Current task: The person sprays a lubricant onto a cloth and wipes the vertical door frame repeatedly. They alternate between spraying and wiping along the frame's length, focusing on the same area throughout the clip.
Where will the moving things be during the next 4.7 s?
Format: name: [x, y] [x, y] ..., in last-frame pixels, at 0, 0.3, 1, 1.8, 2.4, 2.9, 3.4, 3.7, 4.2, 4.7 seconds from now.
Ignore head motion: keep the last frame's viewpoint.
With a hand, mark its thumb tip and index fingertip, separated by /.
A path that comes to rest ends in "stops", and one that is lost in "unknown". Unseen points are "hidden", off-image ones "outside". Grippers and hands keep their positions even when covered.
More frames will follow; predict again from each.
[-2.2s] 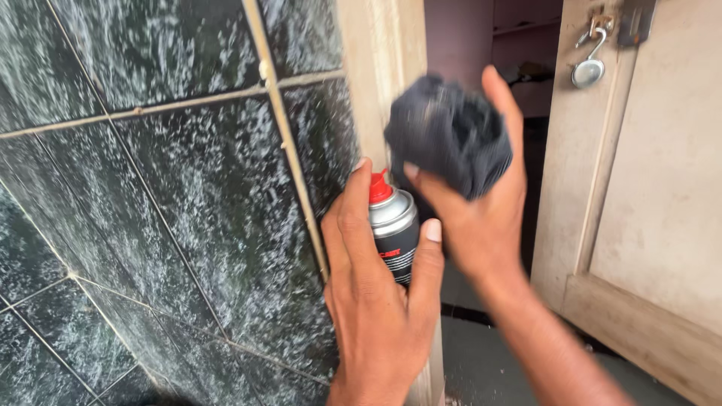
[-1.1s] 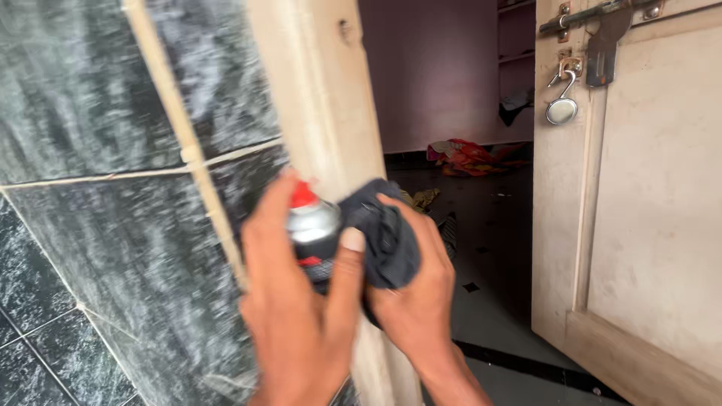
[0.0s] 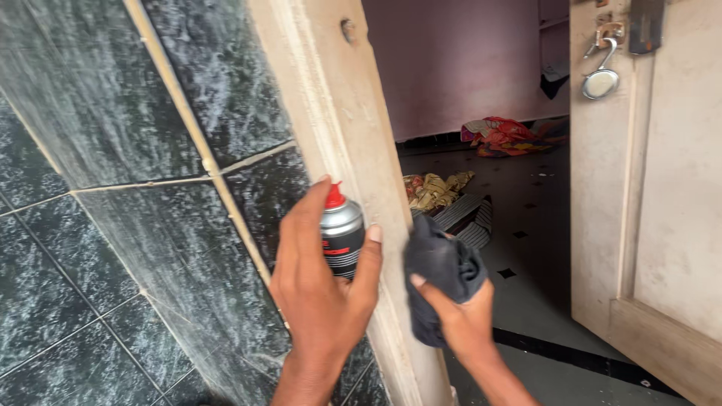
black lubricant spray can with red nozzle: [342, 240] [341, 240] [340, 244] [336, 242] [332, 248] [344, 253] [345, 263] [322, 253] [300, 244] [330, 254]
dark grey cloth: [442, 276] [403, 180] [436, 253] [436, 263] [441, 255] [452, 307] [440, 303] [417, 284] [386, 277] [439, 262]
left hand: [371, 228]/[325, 182] [370, 227]/[320, 181] [369, 230]/[318, 188] [363, 229]/[315, 177] [360, 229]/[313, 179] [370, 241]/[328, 188] [371, 248]/[328, 192] [347, 238]/[302, 177] [329, 225]/[280, 163] [354, 253]/[312, 192]
right hand: [415, 272]/[430, 237] [388, 195]/[410, 164] [406, 253]/[423, 228] [409, 273]/[424, 236] [419, 260]/[427, 237] [433, 310]/[441, 278] [418, 307]/[440, 272] [393, 307]/[421, 253] [373, 292]/[382, 237] [414, 274]/[424, 242]

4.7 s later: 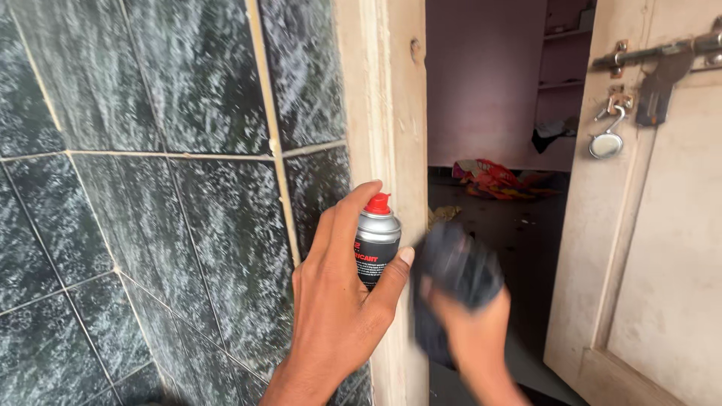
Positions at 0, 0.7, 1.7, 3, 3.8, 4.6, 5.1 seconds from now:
black lubricant spray can with red nozzle: [376, 250] [372, 238] [374, 238] [384, 246] [403, 252] [382, 262] [372, 288]
dark grey cloth: [455, 280] [406, 340] [441, 270] [450, 249] [441, 311] [420, 353] [427, 325]
left hand: [400, 254]/[369, 188] [400, 228]/[357, 170] [398, 228]/[368, 174] [406, 245]/[385, 183] [421, 256]/[410, 192] [403, 261]/[386, 200] [393, 284]/[372, 230]
right hand: [429, 288]/[442, 258] [388, 345]/[421, 298] [411, 275]/[435, 249] [428, 241]/[441, 206] [428, 303]/[429, 290] [410, 357]/[426, 312] [411, 335]/[429, 287]

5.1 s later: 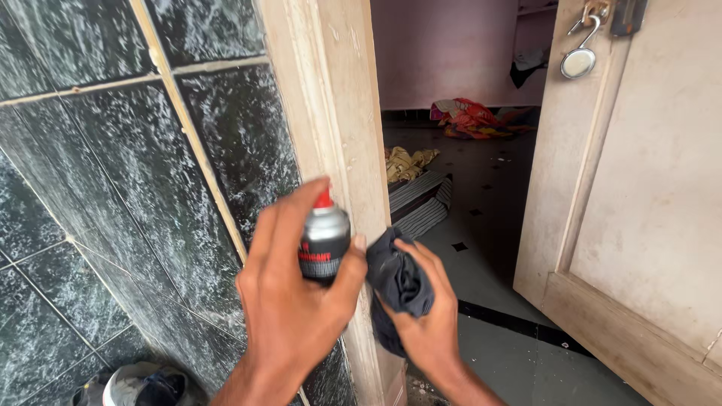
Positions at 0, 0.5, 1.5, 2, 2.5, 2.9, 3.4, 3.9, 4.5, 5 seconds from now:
black lubricant spray can with red nozzle: [324, 247] [349, 300] [345, 309] [345, 307] [347, 308] [349, 303] [334, 285] [339, 236] [344, 243] [322, 219]
dark grey cloth: [398, 282] [395, 322] [419, 292] [399, 312] [397, 300] [393, 279] [394, 257] [413, 255] [421, 292] [423, 253]
left hand: [348, 241]/[320, 180] [371, 294]/[347, 244] [365, 304]/[336, 256] [363, 301]/[336, 253] [370, 303]/[342, 253] [372, 299]/[339, 248] [361, 278]/[321, 228] [365, 231]/[327, 172] [372, 243]/[338, 181] [355, 206]/[310, 139]
right hand: [383, 293]/[400, 243] [381, 327]/[395, 283] [402, 289]/[411, 269] [386, 323]/[397, 275] [384, 314]/[393, 266] [377, 289]/[392, 244] [372, 262]/[398, 215] [393, 254]/[410, 220] [404, 286]/[418, 258] [405, 246]/[413, 228]

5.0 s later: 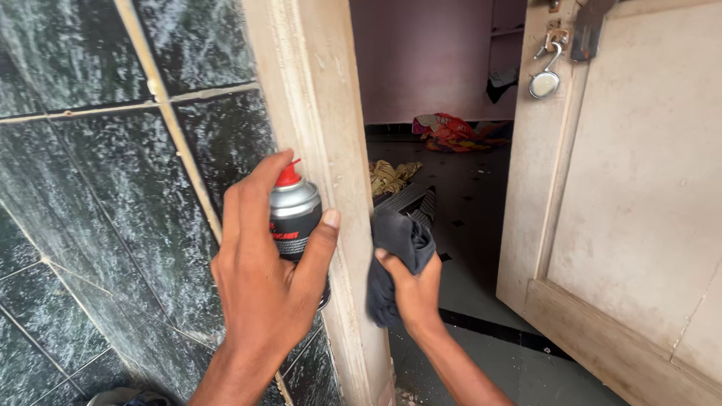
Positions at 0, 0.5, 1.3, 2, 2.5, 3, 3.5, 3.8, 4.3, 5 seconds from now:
black lubricant spray can with red nozzle: [297, 228] [297, 222] [296, 223] [264, 203] [216, 161] [128, 159] [288, 196] [265, 187] [261, 200] [288, 171]
dark grey cloth: [398, 257] [393, 230] [364, 196] [349, 182] [256, 67] [292, 114] [326, 82] [295, 65] [236, 57] [256, 42]
left hand: [328, 215]/[284, 153] [328, 209]/[284, 148] [324, 204]/[282, 139] [294, 165]/[241, 89] [243, 116]/[167, 43] [181, 112]/[34, 15] [330, 159]/[255, 71] [307, 154]/[212, 75] [307, 199]/[149, 95] [321, 142]/[182, 43]
right hand: [381, 251]/[388, 234] [374, 227]/[380, 211] [343, 213]/[361, 152] [340, 201]/[345, 122] [281, 113]/[237, 12] [313, 161]/[248, 87] [339, 144]/[339, 26] [312, 105]/[370, 65] [287, 114]/[269, 92] [322, 262]/[315, 122]

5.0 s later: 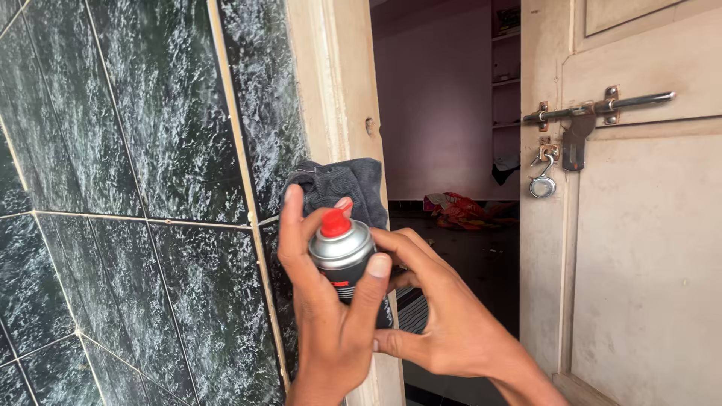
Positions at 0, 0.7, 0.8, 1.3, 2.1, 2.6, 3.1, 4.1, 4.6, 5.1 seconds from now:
black lubricant spray can with red nozzle: [351, 274] [415, 232] [441, 220] [465, 231] [477, 209] [474, 223] [473, 222] [471, 234] [483, 229] [472, 208]
dark grey cloth: [338, 195] [333, 223] [333, 220] [333, 208] [355, 21] [394, 27] [397, 30] [383, 139] [376, 101] [371, 60]
left hand: [378, 258]/[291, 195] [380, 252]/[335, 200] [363, 259]/[362, 209] [409, 236]/[349, 205] [351, 96]/[384, 36] [374, 115]/[399, 76] [380, 93]/[385, 67] [400, 199]/[406, 176] [401, 165]/[408, 129] [396, 125]/[404, 83]
right hand: [372, 344]/[365, 234] [431, 268]/[422, 188] [462, 245]/[441, 182] [474, 203]/[460, 184] [487, 183]/[471, 165] [495, 196]/[484, 167] [489, 195]/[493, 163] [476, 208]/[490, 187] [485, 202]/[505, 177] [486, 177]/[499, 151]

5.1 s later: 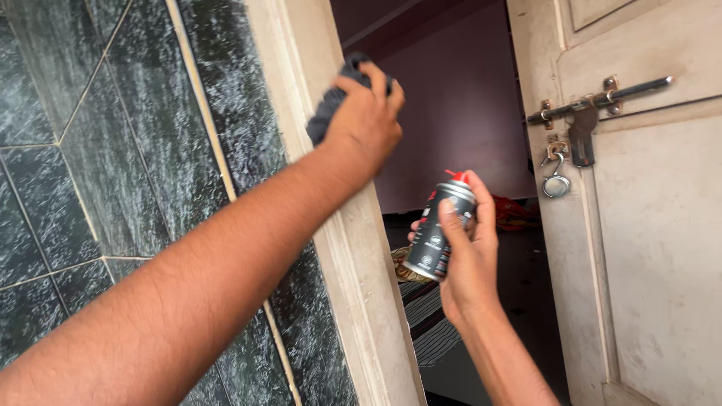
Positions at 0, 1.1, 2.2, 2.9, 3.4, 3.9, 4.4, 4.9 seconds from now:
black lubricant spray can with red nozzle: [440, 228] [448, 222] [468, 226] [482, 233] [499, 234] [484, 252] [486, 270] [488, 276]
dark grey cloth: [344, 101] [269, 0] [337, 159] [374, 199] [395, 315] [372, 174] [387, 313] [375, 214]
left hand: [373, 155]/[378, 117] [298, 56]/[302, 15] [356, 202]/[355, 174] [402, 224]/[401, 197] [413, 344]/[412, 318] [400, 207]/[396, 184] [415, 340]/[415, 321] [395, 244]/[395, 218]
right hand: [445, 201]/[464, 172] [440, 204]/[468, 160] [461, 206]/[490, 166] [475, 213]/[507, 179] [488, 214]/[521, 178] [469, 242]/[491, 195] [467, 260]/[489, 210] [472, 263]/[495, 216]

